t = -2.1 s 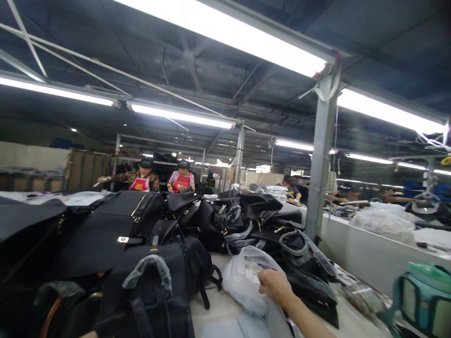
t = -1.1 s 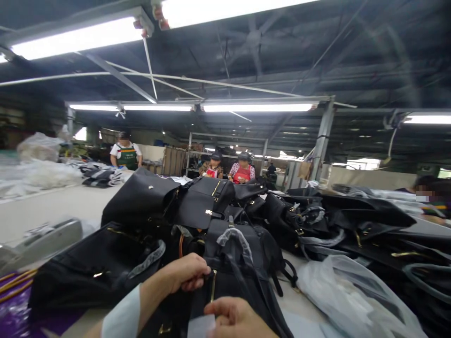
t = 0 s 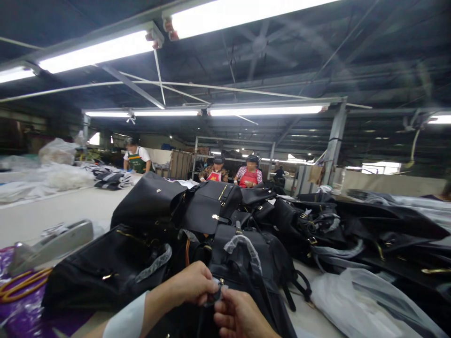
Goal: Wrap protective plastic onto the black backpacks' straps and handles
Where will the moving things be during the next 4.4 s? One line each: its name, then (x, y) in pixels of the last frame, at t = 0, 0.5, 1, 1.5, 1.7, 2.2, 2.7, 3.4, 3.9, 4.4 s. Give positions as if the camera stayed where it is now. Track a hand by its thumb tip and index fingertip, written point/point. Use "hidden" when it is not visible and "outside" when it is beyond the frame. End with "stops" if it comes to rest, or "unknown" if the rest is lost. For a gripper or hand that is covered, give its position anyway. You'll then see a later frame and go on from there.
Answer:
small white protective wrap: (215, 290) (216, 295) (219, 303) (221, 310) (219, 312) (218, 314) (216, 307) (214, 307) hidden hidden
left hand: (242, 293)/(235, 297) (244, 284)/(235, 300) (255, 298)/(247, 301) (252, 302)/(248, 303) (252, 304)/(248, 304) (250, 309)/(250, 312) (246, 310)/(247, 310) (250, 304)/(247, 306) (248, 301)/(246, 305) (247, 304)/(243, 308)
right hand: (247, 289)/(241, 302) (246, 288)/(252, 302) (248, 301)/(251, 316) (256, 305)/(253, 313) (252, 303)/(254, 311) (247, 302)/(250, 312) (247, 305)/(243, 310) (255, 287)/(245, 287) (246, 289)/(240, 294) (251, 298)/(249, 306)

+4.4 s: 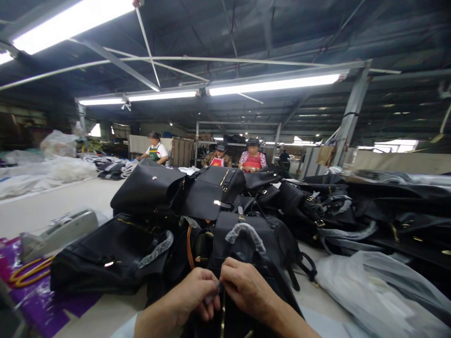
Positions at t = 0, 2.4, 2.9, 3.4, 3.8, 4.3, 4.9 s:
right hand: (253, 283)/(250, 291) outside unknown

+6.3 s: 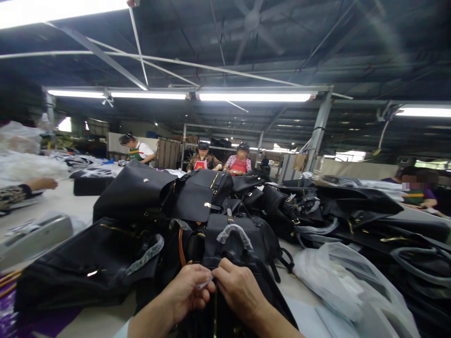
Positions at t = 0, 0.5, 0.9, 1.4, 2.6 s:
small white protective wrap: (206, 283) (228, 276) (230, 276) (227, 289) (229, 293)
left hand: (240, 275)/(235, 276) (236, 287)/(238, 279) (234, 281)/(238, 262) (237, 271)/(241, 277) (237, 290)/(249, 291)
right hand: (244, 277)/(240, 283) (248, 272)/(250, 284) (247, 272)/(252, 285) (251, 279)/(242, 283) (251, 279)/(248, 288)

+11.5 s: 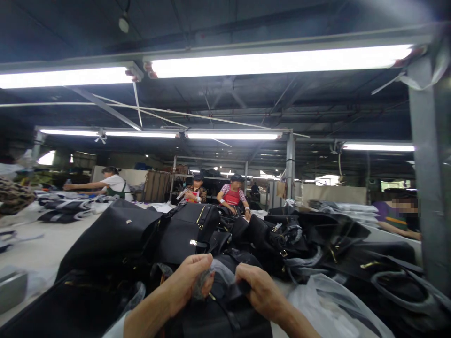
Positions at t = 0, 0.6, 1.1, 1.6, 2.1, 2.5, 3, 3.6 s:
black backpack with plastic-wrapped handle: (224, 308) (215, 310) (216, 316) (216, 317) (210, 320) (213, 319) (216, 315) (217, 313)
black leather strap: (242, 284) (250, 280) (241, 291) (231, 282) (227, 288) (224, 286) (229, 279) (235, 270)
left hand: (240, 255)/(234, 275) (241, 259)/(240, 271) (239, 255)/(239, 270) (241, 259)/(236, 269) (241, 256)/(237, 266) (243, 253)/(239, 265) (246, 260)/(239, 274) (248, 253)/(256, 257)
right hand: (272, 292)/(266, 294) (274, 309)/(270, 304) (263, 284)/(260, 292) (255, 279)/(253, 277) (259, 301)/(250, 285) (256, 287)/(260, 299) unknown

